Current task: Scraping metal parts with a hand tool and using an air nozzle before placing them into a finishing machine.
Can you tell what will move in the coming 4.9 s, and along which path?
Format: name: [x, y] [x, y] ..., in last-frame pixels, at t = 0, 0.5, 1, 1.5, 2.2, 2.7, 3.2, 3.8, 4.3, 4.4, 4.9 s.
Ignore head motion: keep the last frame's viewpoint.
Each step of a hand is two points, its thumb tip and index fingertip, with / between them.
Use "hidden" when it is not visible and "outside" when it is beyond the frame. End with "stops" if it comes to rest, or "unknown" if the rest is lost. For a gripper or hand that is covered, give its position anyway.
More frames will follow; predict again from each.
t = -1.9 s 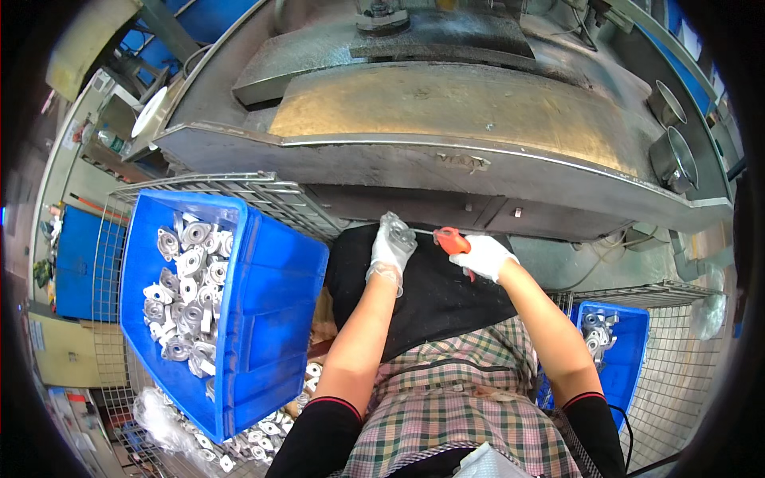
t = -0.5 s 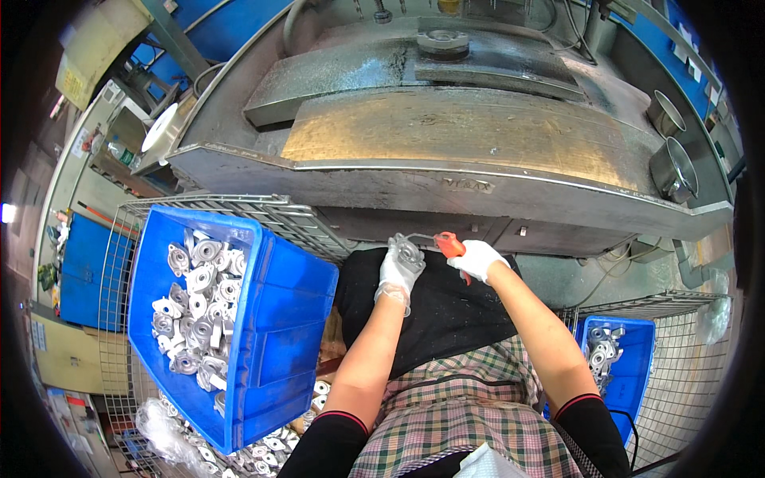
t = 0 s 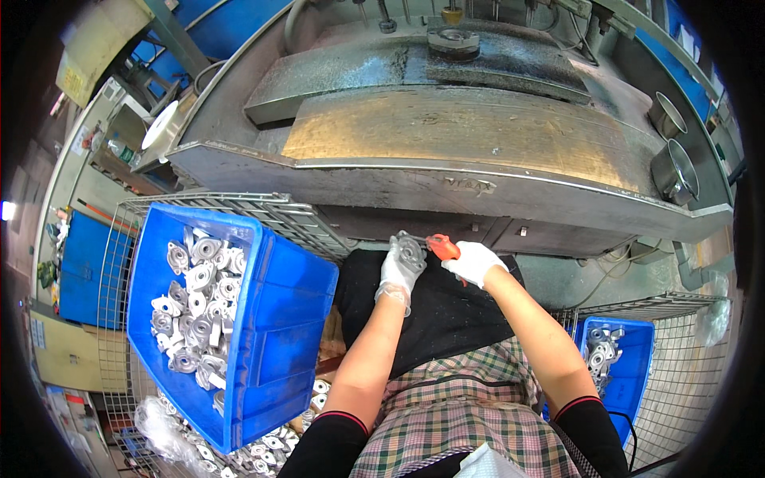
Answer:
red air blow gun: [443, 247] [446, 248] [455, 246] [458, 246] [461, 270] [469, 269] [470, 276] [693, 295] stops
cast metal flange part: [409, 250] [410, 251] [417, 248] [418, 248] [410, 248] [411, 249] [408, 252] [419, 126] [430, 130] stops
small dark-handled brush: [680, 184] [680, 184] [680, 184] [680, 184] [680, 184] [680, 184] [680, 184] [680, 184] [685, 180] [693, 185] [699, 189]
left hand: [391, 238]/[405, 228] [389, 238]/[406, 228] [394, 238]/[411, 229] [399, 238]/[415, 228] [387, 236]/[408, 233] [389, 235]/[411, 233] [389, 237]/[409, 235] [434, 138]/[418, 93] [440, 136]/[432, 111] stops
right hand: [445, 265]/[457, 265] [450, 263]/[462, 258] [455, 262]/[467, 257] [457, 262]/[468, 256] [468, 286]/[479, 279] [475, 284]/[486, 277] [477, 292]/[489, 285] [686, 297]/[692, 297] [692, 186]/[696, 181] [702, 183]/[701, 181] [708, 207]/[709, 202]

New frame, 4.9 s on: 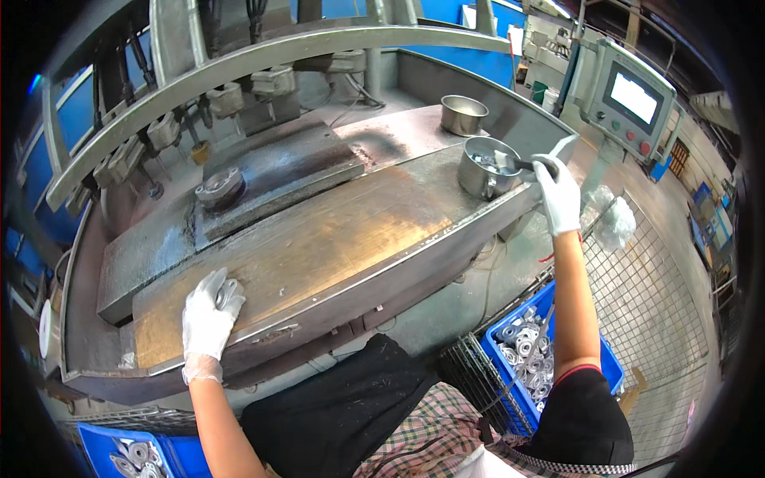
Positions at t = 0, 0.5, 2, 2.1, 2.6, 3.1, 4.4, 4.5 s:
cast metal flange part: [229, 294] [233, 292] [239, 287] [238, 287] [238, 285] [238, 287] [208, 265] [243, 281]
small dark-handled brush: [516, 163] [384, 121] [264, 164] [252, 169] [222, 191] [174, 215] [510, 145] [498, 164]
left hand: [238, 298]/[221, 273] [243, 298]/[226, 275] [243, 291]/[229, 275] [243, 292]/[228, 276] [243, 293]/[230, 275] [243, 293]/[230, 279] [224, 272]/[212, 246] [249, 283]/[238, 258]
right hand: [537, 168]/[537, 160] [424, 121]/[420, 116] [279, 157]/[286, 155] [268, 162]/[276, 158] [231, 180]/[242, 177] [174, 217]/[184, 207] [522, 152]/[524, 146] [517, 164]/[519, 156]

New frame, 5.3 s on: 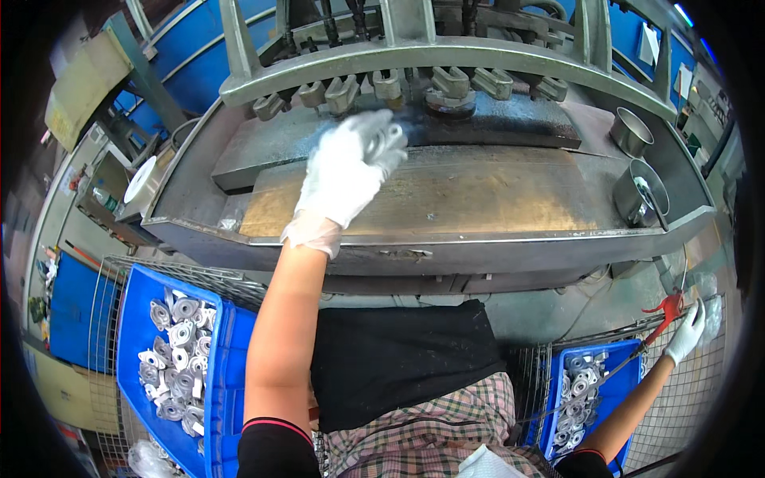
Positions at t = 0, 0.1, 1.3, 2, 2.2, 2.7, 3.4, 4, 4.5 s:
red air blow gun: [669, 307] [669, 307] [459, 330] [416, 329] [414, 329] [422, 325] [431, 322] [414, 327] [430, 323]
cast metal flange part: [384, 143] [386, 153] [387, 309] [387, 309] [385, 310] [384, 309] [393, 306] [385, 310] [387, 309]
left hand: [400, 157]/[385, 126] [399, 167]/[386, 137] [363, 300]/[388, 294] [369, 307]/[387, 295] [369, 309]/[385, 296] [366, 303]/[383, 294] [392, 312]/[387, 298] [398, 320]/[394, 309] [368, 301]/[384, 290]
right hand: [694, 305]/[699, 299] [690, 313]/[694, 307] [461, 344]/[470, 331] [420, 342]/[433, 330] [417, 342]/[431, 331] [424, 340]/[435, 328] [431, 337]/[443, 326] [417, 340]/[431, 329] [430, 337]/[443, 326]

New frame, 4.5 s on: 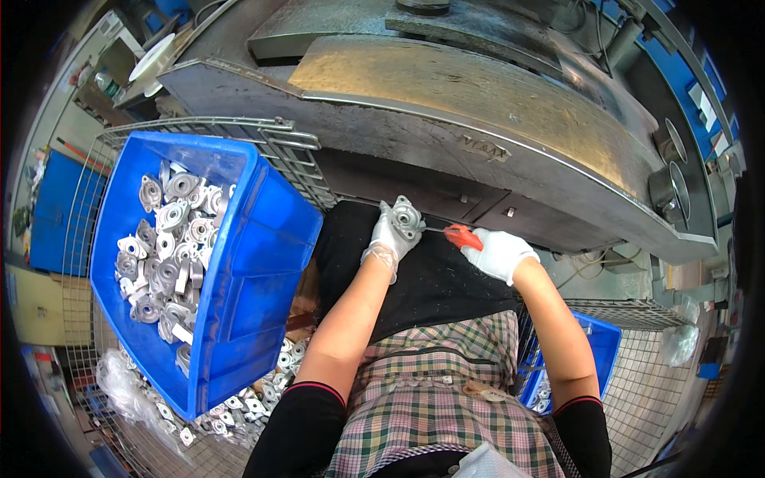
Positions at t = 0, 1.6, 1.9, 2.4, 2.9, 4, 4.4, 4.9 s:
red air blow gun: [463, 237] [445, 209] [454, 208] [448, 210] [438, 227] [493, 244] [683, 271] [676, 299]
cast metal flange part: [405, 217] [400, 220] [406, 218] [405, 219] [397, 220] [398, 222] [429, 226] [507, 248]
left hand: [388, 205]/[406, 197] [377, 206]/[397, 203] [383, 204]/[404, 200] [384, 202]/[409, 198] [374, 205]/[397, 200] [376, 203]/[406, 208] [402, 198]/[441, 211] [503, 230]/[516, 223]
right hand: [463, 251]/[473, 244] [448, 223]/[458, 220] [454, 223]/[464, 221] [450, 224]/[459, 222] [440, 242]/[451, 234] [488, 260]/[499, 254] [668, 270]/[671, 264] [642, 296]/[651, 286]

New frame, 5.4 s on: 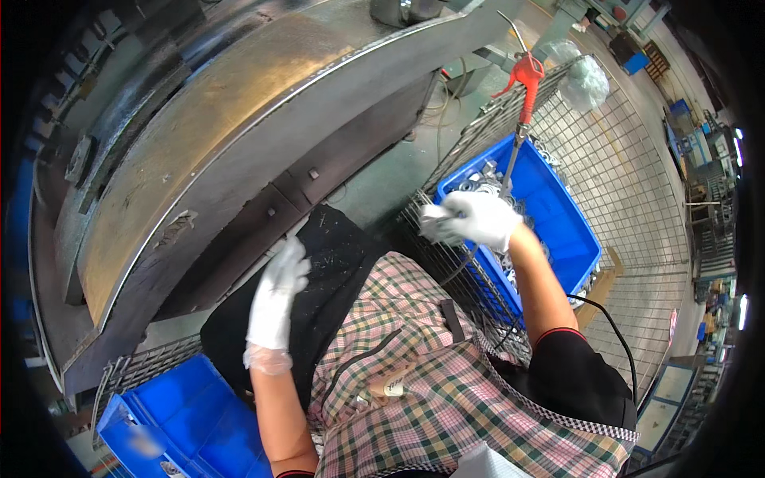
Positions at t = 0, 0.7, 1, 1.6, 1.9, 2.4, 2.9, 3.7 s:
cast metal flange part: [79, 158] [79, 158] [79, 158] [84, 153] [93, 157] [125, 215] [106, 258] [106, 258]
cast metal flange part: hidden hidden hidden hidden hidden hidden [107, 422] [89, 244]
left hand: [288, 258]/[293, 244] [177, 427]/[165, 404] outside outside/[213, 477] [201, 473]/[197, 475] [191, 463]/[191, 466] [117, 425]/[113, 425] [90, 251]/[90, 248]
right hand: [444, 225]/[450, 218] [281, 174]/[277, 162] [109, 166]/[110, 155] [101, 119]/[100, 113] [124, 100]/[121, 91] [209, 118]/[200, 107] [213, 116]/[204, 108] [233, 174]/[215, 169]

